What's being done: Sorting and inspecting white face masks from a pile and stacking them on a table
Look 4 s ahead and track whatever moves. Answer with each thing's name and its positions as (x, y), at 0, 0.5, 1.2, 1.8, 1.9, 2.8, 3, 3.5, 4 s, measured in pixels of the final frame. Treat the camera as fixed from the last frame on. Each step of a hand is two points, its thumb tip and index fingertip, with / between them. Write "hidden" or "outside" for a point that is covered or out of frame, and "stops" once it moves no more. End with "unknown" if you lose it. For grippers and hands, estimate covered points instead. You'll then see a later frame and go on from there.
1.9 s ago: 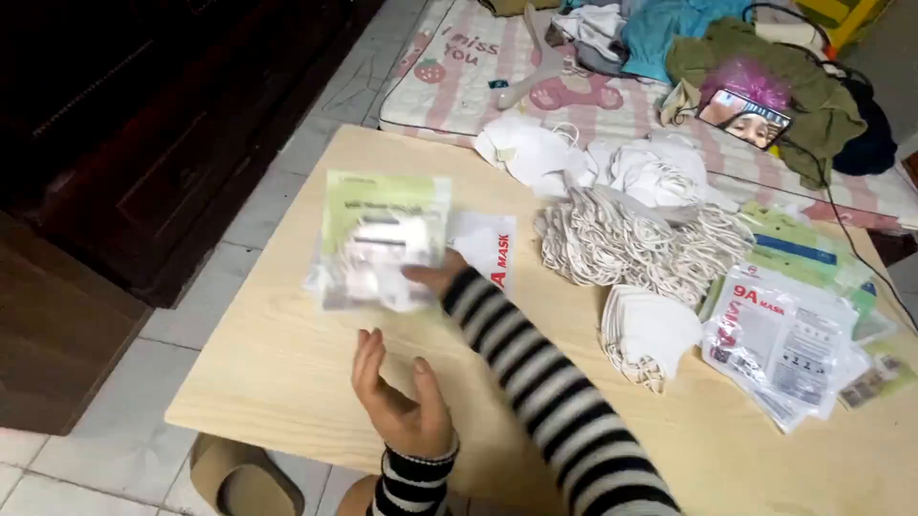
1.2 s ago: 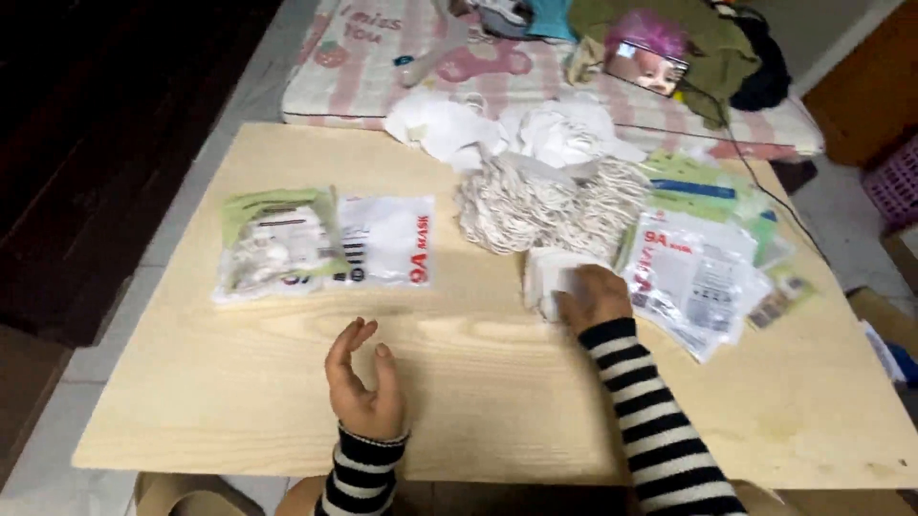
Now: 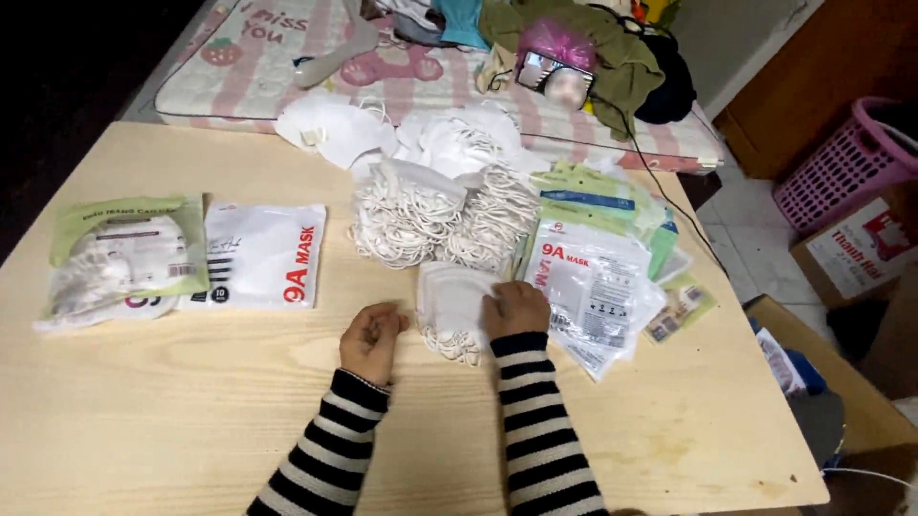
stack of white face masks: (456, 305) (449, 328) (421, 344) stops
right hand: (489, 297)/(498, 291) (471, 312)/(486, 305) (482, 303)/(490, 288) (461, 318)/(467, 310) (454, 319)/(458, 315) (478, 306)/(496, 273) (480, 304)/(498, 277) (527, 288)/(534, 285) (453, 314)/(457, 310)

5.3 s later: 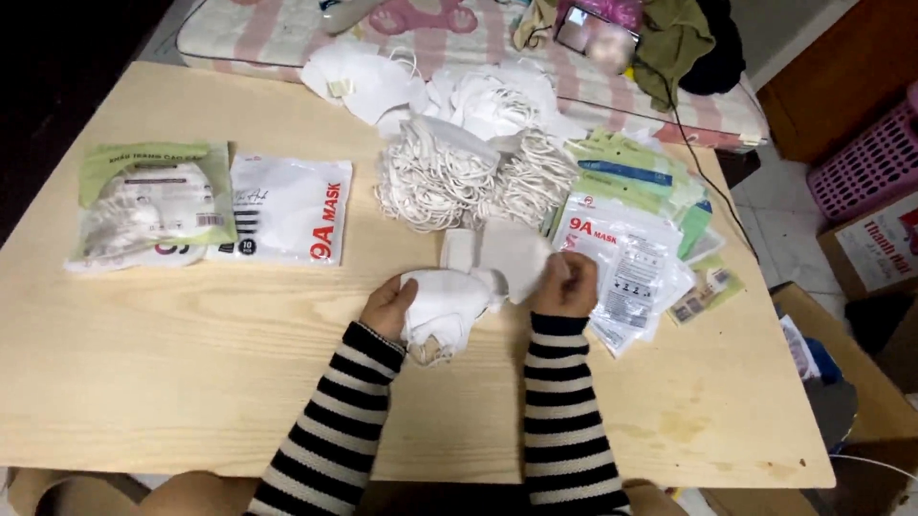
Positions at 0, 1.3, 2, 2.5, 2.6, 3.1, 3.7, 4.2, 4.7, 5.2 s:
left hand: (415, 279)/(423, 274) (413, 277)/(419, 269) (417, 279)/(422, 271) (406, 274)/(409, 268) (406, 275)/(409, 267) (403, 270)/(415, 267) (409, 270)/(419, 268) (420, 276)/(429, 277) (424, 276)/(432, 275) (440, 292)/(444, 277)
right hand: (558, 257)/(567, 258) (483, 272)/(487, 273) (507, 269)/(520, 260) (575, 254)/(584, 257) (569, 255)/(575, 256) (492, 269)/(501, 266) (475, 276)/(484, 272) (445, 300)/(452, 279) (482, 296)/(495, 274) (452, 298)/(465, 278)

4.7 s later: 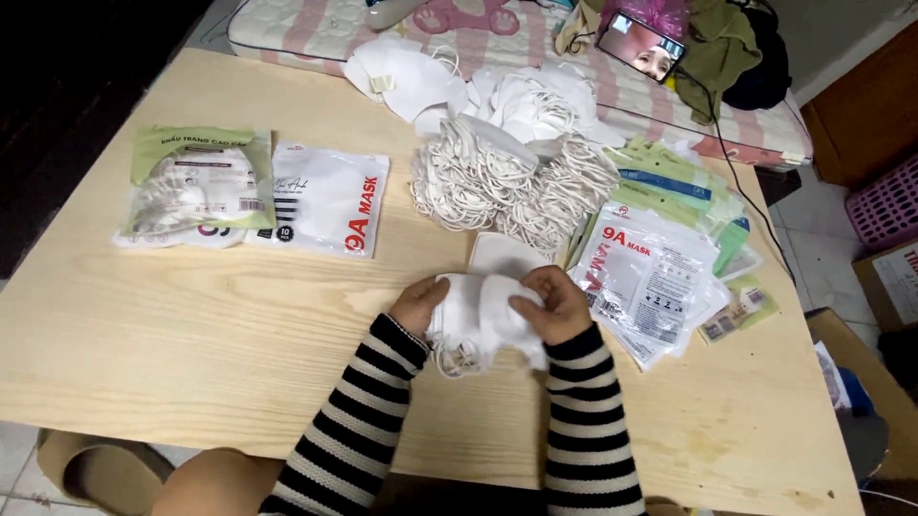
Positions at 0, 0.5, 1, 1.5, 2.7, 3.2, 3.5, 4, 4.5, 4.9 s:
stack of white face masks: (468, 321) (471, 322) (467, 308) (461, 304) (462, 309) (472, 301) (469, 294) (469, 292) (424, 275) (424, 275)
small bunch of white face masks: hidden hidden hidden hidden hidden hidden hidden (511, 134) (516, 265) (516, 265)
left hand: (452, 275)/(459, 275) (467, 292)/(472, 277) (444, 281)/(426, 245) (437, 278)/(446, 264) (442, 271)/(453, 272) (446, 268)/(450, 270) (449, 262)/(450, 264) (447, 261)/(448, 262) (405, 249)/(403, 251) (406, 253)/(407, 250)
right hand: (511, 299)/(525, 278) (479, 299)/(493, 279) (522, 279)/(560, 245) (590, 267)/(603, 261) (546, 277)/(551, 273) (515, 212)/(528, 206) (484, 170)/(497, 142) (527, 169)/(535, 137) (550, 317)/(592, 291) (456, 318)/(458, 260)

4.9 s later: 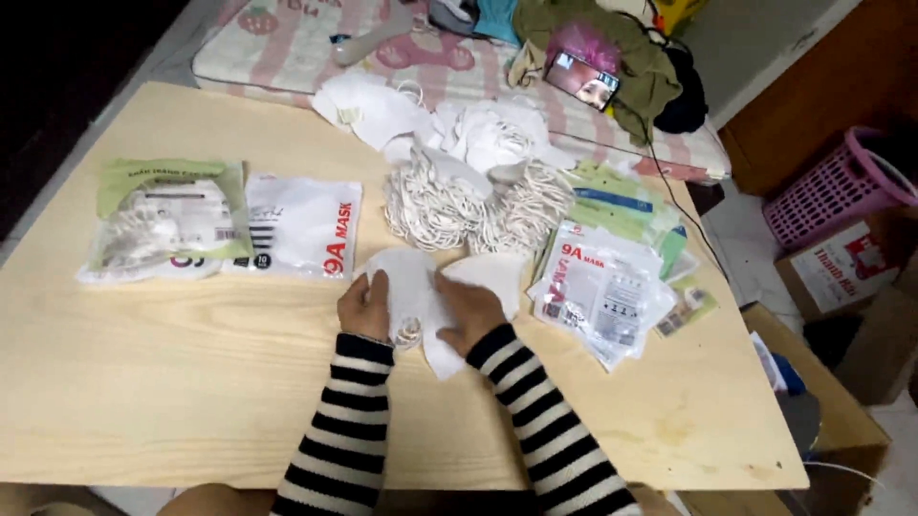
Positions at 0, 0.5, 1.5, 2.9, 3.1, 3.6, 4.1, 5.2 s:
stack of white face masks: (404, 292) (363, 273) (455, 301) (451, 316) (448, 322) (396, 289) (426, 304) (438, 319)
small bunch of white face masks: (488, 278) (488, 278) (488, 278) (488, 278) (488, 278) (479, 294) (518, 270) (504, 268)
left hand: (386, 271)/(386, 270) (353, 275)/(349, 264) (436, 295)/(439, 284) (420, 290)/(430, 294) (439, 300)/(438, 295) (370, 274)/(348, 250) (402, 293)/(398, 274) (417, 299)/(427, 291)
right hand: (437, 332)/(437, 276) (442, 335)/(439, 289) (474, 300)/(494, 275) (486, 290)/(494, 287) (472, 297)/(480, 289) (492, 296)/(538, 264) (529, 286)/(573, 273) (538, 283)/(568, 270)

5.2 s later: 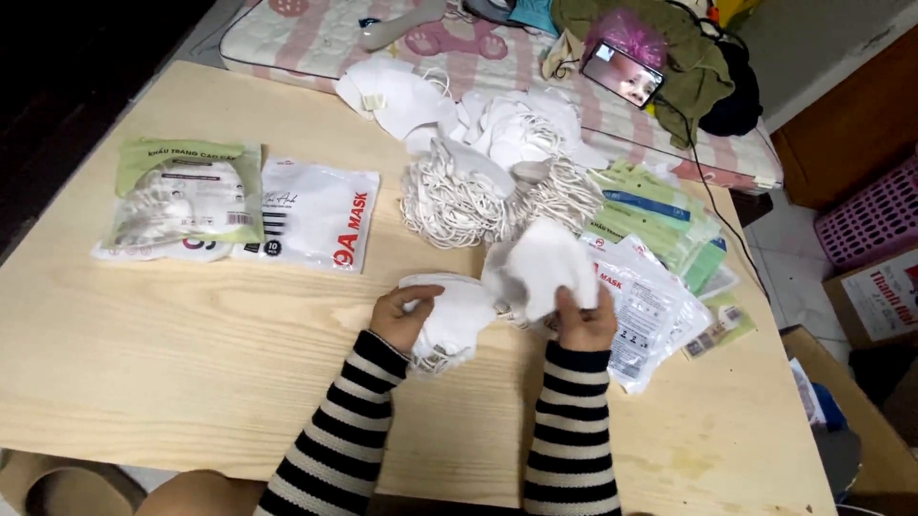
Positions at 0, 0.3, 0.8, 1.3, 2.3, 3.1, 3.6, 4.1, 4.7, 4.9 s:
right hand: (557, 288)/(590, 277) (474, 316)/(489, 288) (525, 297)/(560, 269) (573, 290)/(580, 289) (532, 289)/(539, 288) (525, 295)/(549, 278) (558, 288)/(563, 289) (517, 298)/(523, 296) (535, 292)/(550, 283) (530, 297)/(556, 278)

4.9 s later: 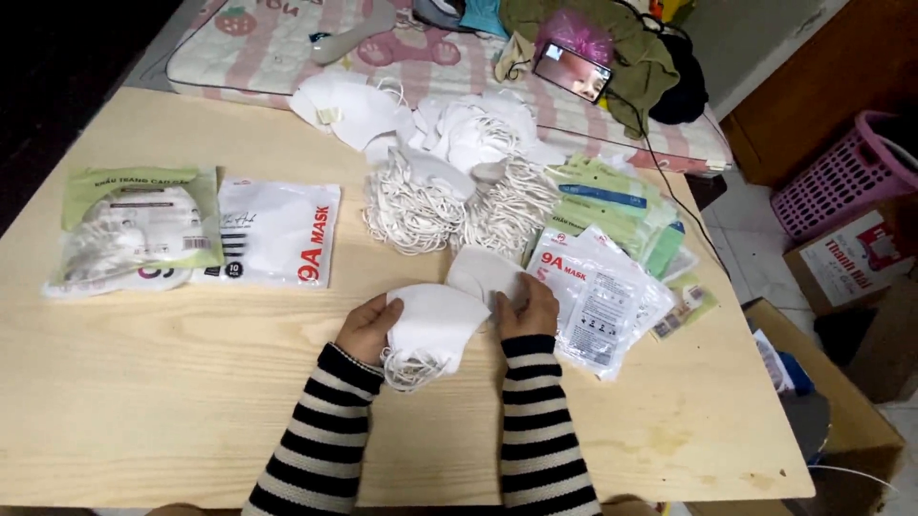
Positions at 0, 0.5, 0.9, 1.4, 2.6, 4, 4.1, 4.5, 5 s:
stack of white face masks: (430, 331) (430, 334) (438, 329) (436, 332) (438, 332) (361, 302) (362, 304) (412, 307) (418, 322)
small bunch of white face masks: (483, 274) (483, 274) (483, 274) (483, 274) hidden (415, 332) (416, 331) (485, 284) (478, 285)
left hand: (403, 298)/(413, 292) (404, 302)/(413, 299) (407, 297)/(417, 297) (408, 300)/(419, 299) (406, 298)/(421, 303) (327, 276)/(346, 263) (324, 279)/(344, 264) (377, 283)/(382, 273) (391, 293)/(398, 286)
right hand: (501, 294)/(524, 273) (538, 283)/(547, 279) (475, 310)/(478, 305) (511, 288)/(519, 277) (478, 294)/(487, 291) (410, 322)/(441, 286) (406, 331)/(437, 285) (497, 293)/(527, 263) (512, 283)/(523, 277)

